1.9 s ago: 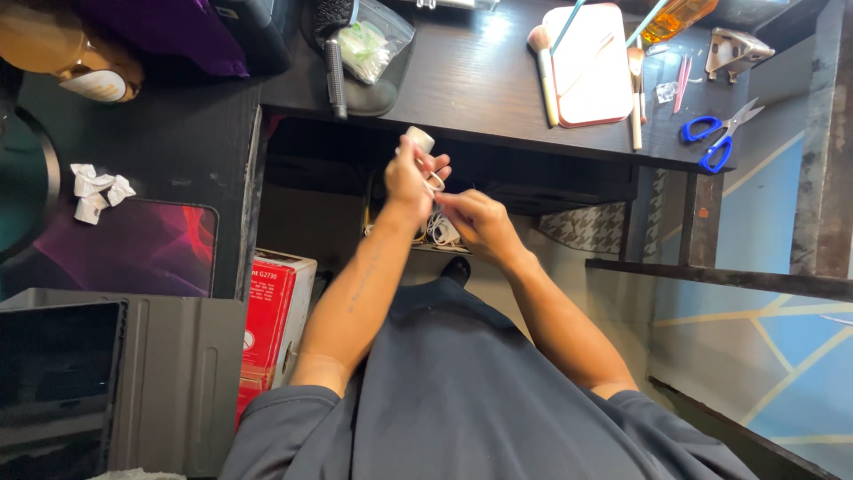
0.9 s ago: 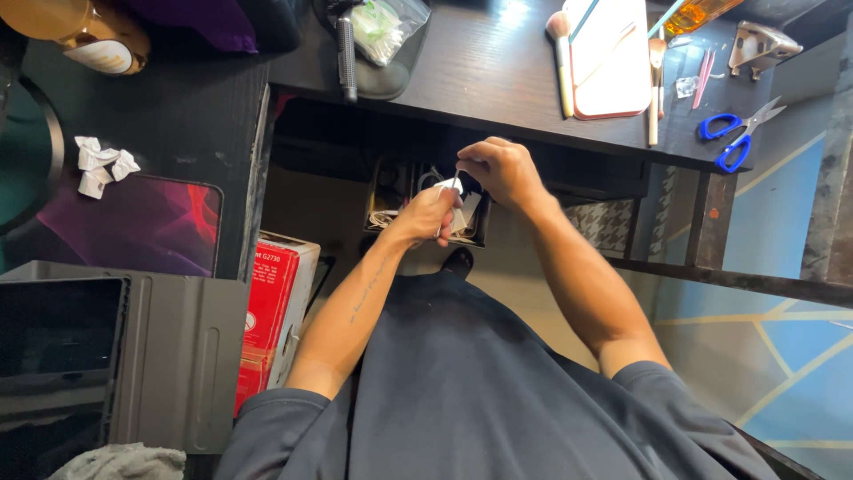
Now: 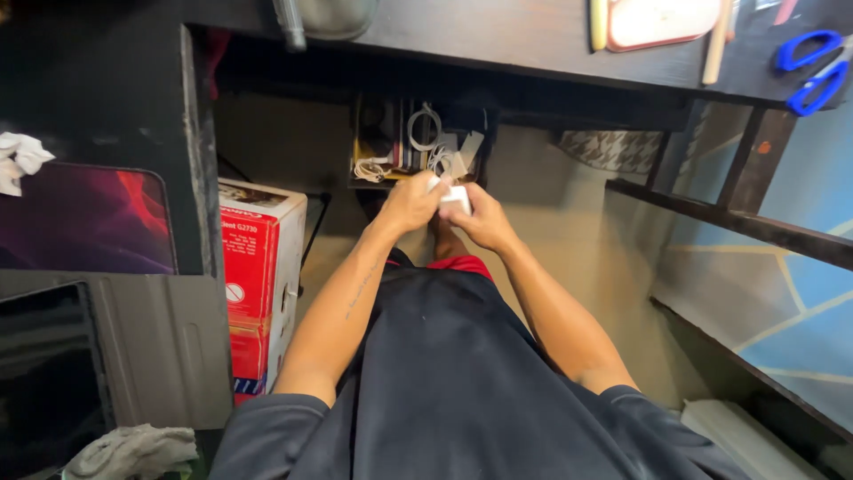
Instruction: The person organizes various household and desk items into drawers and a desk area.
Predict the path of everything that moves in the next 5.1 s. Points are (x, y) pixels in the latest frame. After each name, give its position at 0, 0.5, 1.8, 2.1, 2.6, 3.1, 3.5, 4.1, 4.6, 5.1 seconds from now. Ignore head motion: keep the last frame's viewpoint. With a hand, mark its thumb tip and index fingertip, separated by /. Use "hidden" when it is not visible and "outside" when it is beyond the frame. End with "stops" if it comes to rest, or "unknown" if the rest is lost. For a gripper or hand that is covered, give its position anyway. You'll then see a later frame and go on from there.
white charger with white cable: (452, 196) (397, 145) hidden (375, 113) stops
left hand: (449, 185)/(442, 197) (393, 141)/(384, 135) (387, 119)/(382, 112) (386, 121)/(379, 117) (388, 167)/(367, 155) (330, 274)/(310, 267) (242, 445)/(234, 437) outside stops
right hand: (444, 214)/(453, 192) (398, 153)/(394, 145) (387, 114)/(390, 120) (387, 118)/(390, 119) (412, 158)/(413, 149) (353, 242)/(346, 233) (238, 399)/(232, 389) outside outside outside

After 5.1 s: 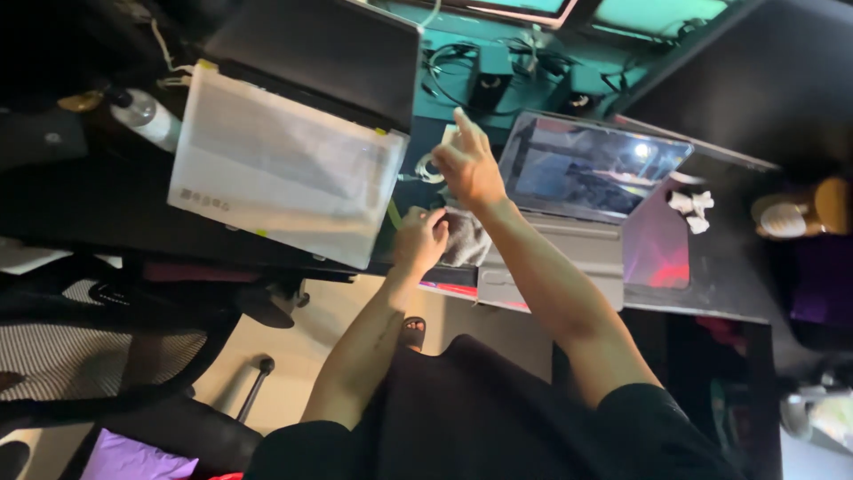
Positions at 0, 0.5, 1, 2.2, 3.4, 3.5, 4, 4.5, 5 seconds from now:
white charger with coiled beige cable: (443, 149) (591, 250) (715, 478) hidden (729, 431) (729, 431) hidden hidden hidden
black drawer of cables: (631, 434) (631, 434) (631, 434) (631, 434) (641, 435) (651, 437) hidden hidden hidden
left hand: (446, 223)/(443, 212) (571, 266)/(560, 265) (731, 473)/(714, 467) (639, 406)/(640, 399) (641, 379)/(605, 377) (656, 375)/(615, 377) (690, 371)/(671, 388) (717, 402)/(699, 402) (845, 391)/(808, 398)
right hand: (437, 162)/(438, 152) (584, 265)/(594, 255) (707, 479)/(709, 464) (630, 411)/(627, 413) outside outside outside outside outside/(845, 455)

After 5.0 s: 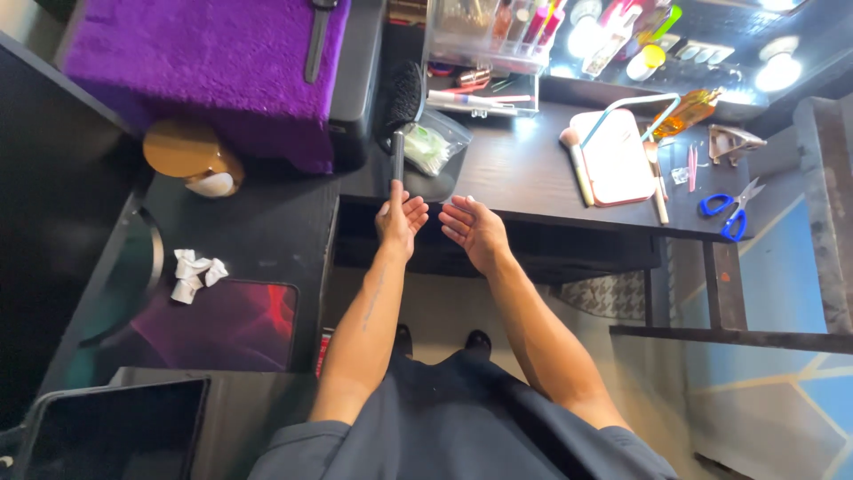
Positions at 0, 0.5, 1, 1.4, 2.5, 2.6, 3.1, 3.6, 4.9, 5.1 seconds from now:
black vented hairbrush: (403, 113) (398, 115) (392, 126) (427, 179) (488, 278) (485, 274) (476, 273) (470, 277) (453, 281) (453, 274)
left hand: (395, 183)/(409, 194) (392, 174)/(369, 164) (400, 182)/(388, 185) (426, 248)/(412, 238) (428, 281)/(445, 281) (430, 274)/(446, 272) (426, 273)/(438, 271) (427, 312)/(437, 306) (423, 293)/(419, 290) (427, 290)/(424, 288)
right hand: (470, 199)/(454, 200) (461, 202)/(449, 201) (437, 243)/(455, 200) (446, 250)/(461, 205) (513, 277)/(487, 275) (511, 277)/(486, 275) (500, 280)/(479, 278) (496, 283)/(473, 287) (483, 292)/(479, 293) (478, 296)/(478, 291)

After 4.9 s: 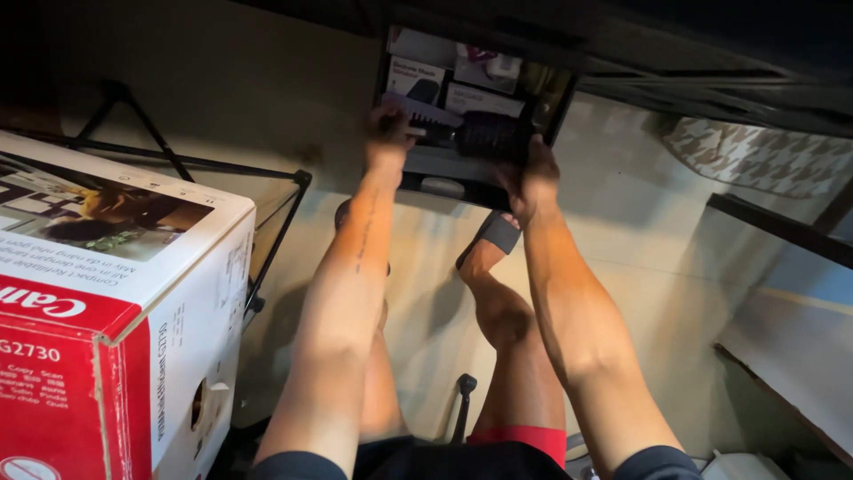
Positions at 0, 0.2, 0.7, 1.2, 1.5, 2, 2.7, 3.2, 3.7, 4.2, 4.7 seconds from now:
black vented hairbrush: (480, 135) (483, 111) (522, 104) (522, 104) (522, 104) (522, 104) hidden hidden hidden hidden hidden
black drawer of small boxes and combs: (467, 120) (467, 120) (467, 120) (464, 126) (461, 119) (462, 106) (468, 82) hidden hidden hidden hidden
lavender comb: (424, 113) (435, 121) (476, 109) (476, 109) (476, 109) (476, 109) hidden hidden hidden hidden hidden
left hand: (407, 115)/(400, 105) (418, 106)/(414, 99) (386, 173)/(393, 179) (341, 157)/(370, 180) (342, 144)/(374, 159) (343, 131)/(373, 142) (342, 75)/(372, 84) (348, 39)/(397, 35) (309, 52)/(333, 33) outside (87, 242)/(10, 236)
right hand: (538, 137)/(527, 134) (525, 140)/(526, 126) (551, 190)/(557, 183) (549, 205)/(522, 211) (555, 198)/(529, 197) (577, 173)/(537, 180) (599, 128)/(542, 130) (644, 101)/(578, 81) (567, 113)/(502, 103) (249, 65)/(247, 60) (396, 198)/(382, 142)

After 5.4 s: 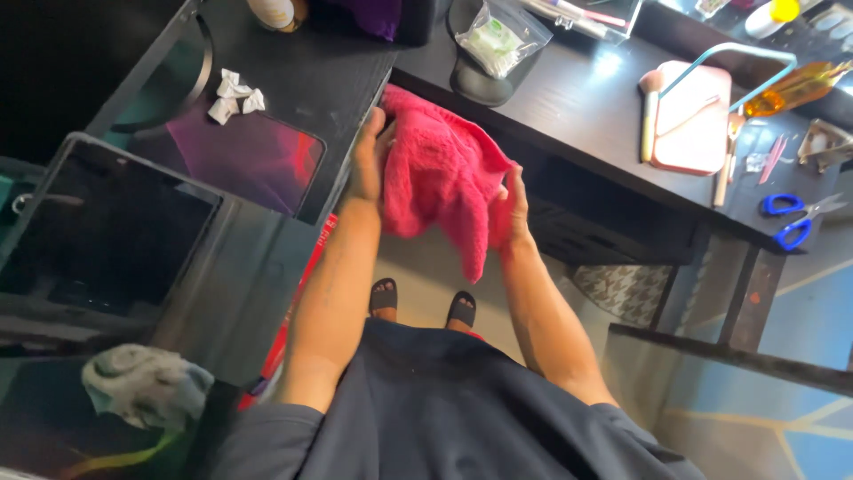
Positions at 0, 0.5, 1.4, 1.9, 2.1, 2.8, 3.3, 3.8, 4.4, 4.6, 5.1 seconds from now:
bright pink cloth: (443, 176) (481, 200) (444, 278) outside outside outside outside outside outside outside outside
left hand: (376, 104)/(428, 117) (434, 181)/(400, 134) (385, 242)/(387, 240) outside/(261, 464) outside outside outside outside outside outside outside
right hand: (519, 168)/(468, 162) (522, 192)/(549, 152) (472, 205)/(472, 203) (308, 476)/(262, 460) outside outside outside outside outside outside outside

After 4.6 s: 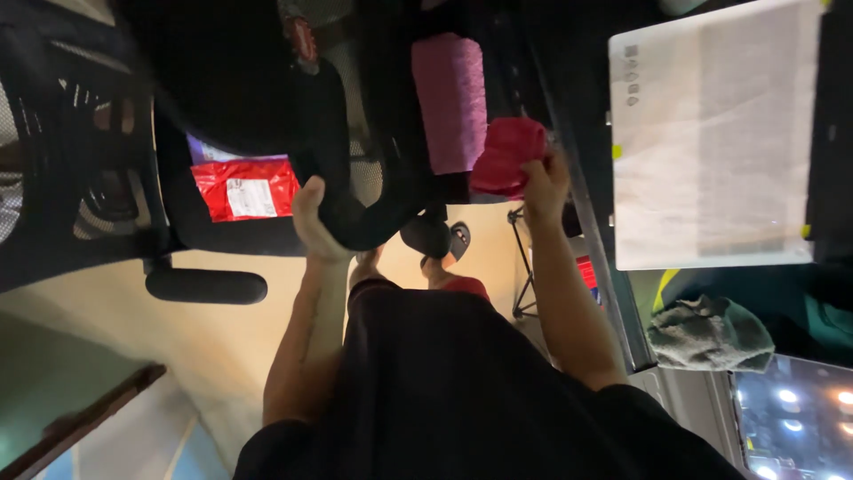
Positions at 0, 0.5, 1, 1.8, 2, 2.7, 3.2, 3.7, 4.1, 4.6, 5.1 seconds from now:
bright pink cloth: (509, 156) (451, 131) (499, 102) (499, 102) (499, 102) hidden hidden hidden hidden hidden hidden
black mesh office chair with headrest: (340, 113) (324, 145) (371, 92) (451, 25) (450, 5) (450, 5) hidden hidden hidden hidden hidden
left hand: (311, 180)/(334, 178) (324, 210)/(304, 200) (376, 161)/(374, 137) (485, 170)/(487, 137) (493, 217)/(492, 191) outside outside outside outside outside outside
right hand: (529, 166)/(532, 150) (480, 156)/(488, 143) (476, 178)/(470, 172) (572, 207)/(559, 199) (564, 245)/(549, 228) outside outside outside outside outside outside

